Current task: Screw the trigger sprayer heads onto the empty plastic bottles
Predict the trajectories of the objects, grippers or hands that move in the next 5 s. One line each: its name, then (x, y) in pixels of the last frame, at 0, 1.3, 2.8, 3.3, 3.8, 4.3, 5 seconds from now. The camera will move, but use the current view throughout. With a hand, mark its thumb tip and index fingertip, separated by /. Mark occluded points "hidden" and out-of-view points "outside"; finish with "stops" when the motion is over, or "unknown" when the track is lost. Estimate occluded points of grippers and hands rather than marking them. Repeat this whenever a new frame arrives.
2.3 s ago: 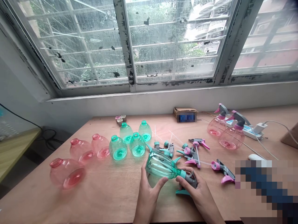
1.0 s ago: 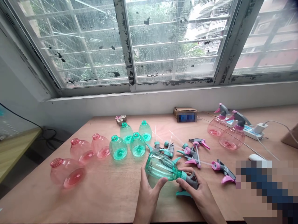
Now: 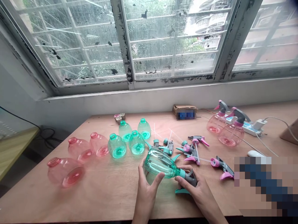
left hand: (160, 170)/(147, 156) (164, 171)/(148, 156) stops

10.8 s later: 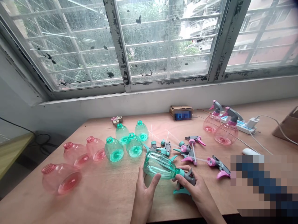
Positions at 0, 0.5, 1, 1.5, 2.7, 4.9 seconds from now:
green plastic bottle: (159, 166) (160, 163) (157, 166) (160, 164) (161, 165) (147, 206)
gray and teal sprayer head: (188, 178) (188, 178) (187, 179) (189, 178) (190, 178) outside
left hand: (157, 171)/(147, 157) (158, 173)/(147, 156) (155, 171)/(145, 157) (161, 175)/(147, 158) (161, 175)/(147, 157) (123, 181)/(134, 176)
right hand: (177, 174)/(177, 174) (178, 173)/(177, 174) (175, 176)/(174, 174) (177, 174)/(177, 175) (177, 174)/(177, 177) (222, 208)/(178, 193)

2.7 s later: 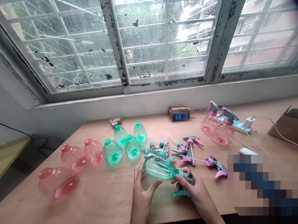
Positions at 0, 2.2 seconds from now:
green plastic bottle: (159, 166) (144, 209)
gray and teal sprayer head: (187, 179) outside
left hand: (159, 176)/(145, 159) (121, 183)/(132, 178)
right hand: (176, 175)/(176, 179) (218, 208)/(175, 195)

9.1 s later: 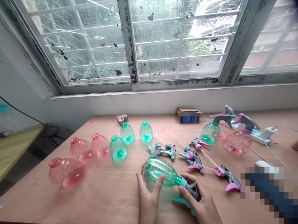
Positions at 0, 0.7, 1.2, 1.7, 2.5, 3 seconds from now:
green plastic bottle: (160, 172) (164, 171) (166, 168) (163, 171) (167, 169) (169, 171)
gray and teal sprayer head: (190, 189) (194, 185) (196, 185) (194, 187) (195, 188) (199, 186)
left hand: (159, 173)/(146, 163) (165, 179)/(150, 166) (168, 180)/(153, 163) (162, 175)/(150, 166) (166, 180)/(151, 163) (169, 180)/(154, 163)
right hand: (181, 185)/(180, 177) (182, 182)/(184, 181) (186, 180)/(185, 181) (182, 184)/(182, 182) (183, 183)/(183, 184) (189, 179)/(187, 181)

